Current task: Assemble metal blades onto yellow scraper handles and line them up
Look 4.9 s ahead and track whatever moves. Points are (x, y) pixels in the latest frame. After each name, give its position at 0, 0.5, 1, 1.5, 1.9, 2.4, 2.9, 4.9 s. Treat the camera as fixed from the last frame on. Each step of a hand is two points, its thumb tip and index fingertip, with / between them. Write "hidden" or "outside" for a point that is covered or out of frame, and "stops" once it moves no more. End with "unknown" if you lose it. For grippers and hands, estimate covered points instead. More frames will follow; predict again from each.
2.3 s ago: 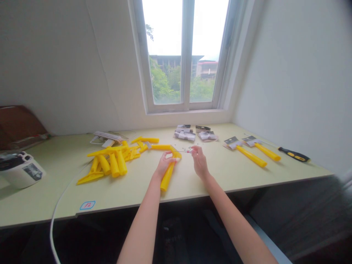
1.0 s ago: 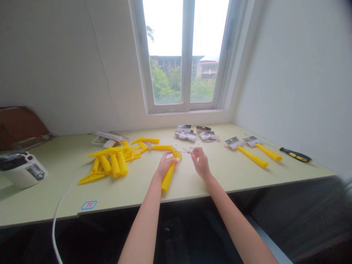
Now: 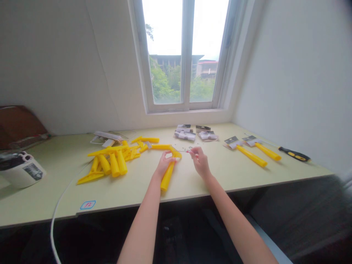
yellow scraper with fitted blade: (168, 173) (168, 172) (168, 173) (168, 173) (168, 173) (167, 170) (167, 170) (172, 161)
small clear-handled screwdriver: (188, 151) (188, 151) (188, 151) (188, 151) (189, 152) (207, 145) (212, 153) hidden
left hand: (176, 159)/(172, 152) (176, 159)/(172, 152) (176, 159)/(172, 152) (175, 159)/(172, 151) (176, 159)/(172, 151) (171, 156)/(170, 152) (171, 156)/(170, 149) (168, 154)/(166, 150)
right hand: (191, 152)/(191, 151) (191, 152)/(192, 153) (191, 152)/(192, 152) (191, 152)/(191, 153) (190, 152)/(191, 153) (209, 145)/(209, 145) (212, 153)/(212, 153) unknown

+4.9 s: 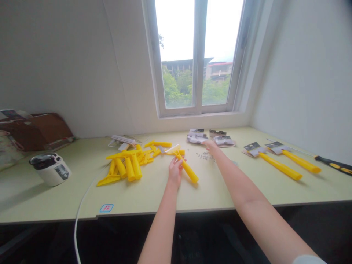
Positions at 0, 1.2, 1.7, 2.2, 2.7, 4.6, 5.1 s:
yellow scraper with fitted blade: (186, 167) (178, 156) (205, 170) (200, 169) (205, 174) (269, 165) (266, 166)
black and white card sleeve: hidden (194, 158) (194, 156) (181, 155) (183, 160) (254, 152) (257, 153)
left hand: (182, 160)/(180, 156) (173, 156)/(170, 153) (189, 161)/(191, 157) (172, 157)/(176, 154) (175, 158)/(174, 156) (181, 160)/(184, 160) (174, 159)/(177, 159)

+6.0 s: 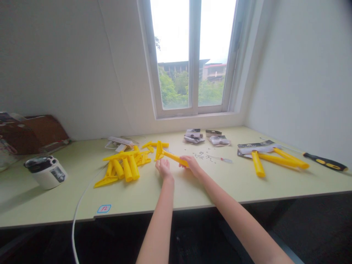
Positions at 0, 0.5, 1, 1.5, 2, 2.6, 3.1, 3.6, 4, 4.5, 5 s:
yellow scraper handle: (174, 158) (170, 171) (169, 170) (179, 172) (185, 180) (186, 181) (185, 186) (185, 187) (185, 188) (185, 186) (193, 188)
metal scraper blade: (164, 151) (169, 152) (174, 158) (185, 159) (194, 151) (186, 156) (183, 160) stops
left hand: (161, 160)/(160, 158) (160, 159)/(162, 160) (162, 156)/(172, 154) (173, 155)/(184, 158) (184, 160)/(186, 161) (186, 161)/(186, 157) (182, 158)/(182, 159) (183, 159)/(182, 159) (181, 160)/(181, 161) stops
right hand: (181, 158)/(179, 164) (177, 158)/(173, 157) (175, 161)/(176, 160) (189, 158)/(188, 160) (200, 154)/(198, 155) (194, 159)/(191, 157) (191, 161)/(189, 161) (191, 161)/(189, 161) (190, 162)/(188, 161) (190, 163)/(191, 166) (192, 162)/(195, 165)

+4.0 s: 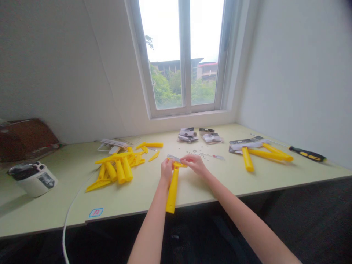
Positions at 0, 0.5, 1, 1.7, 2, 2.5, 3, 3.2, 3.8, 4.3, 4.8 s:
yellow scraper handle: (173, 186) (173, 185) (180, 186) (191, 185) (195, 184) stops
metal scraper blade: (175, 158) (175, 158) (177, 158) (180, 158) stops
right hand: (183, 161)/(181, 160) (183, 162)/(184, 165) (185, 161)/(187, 163) (187, 158)/(189, 159) stops

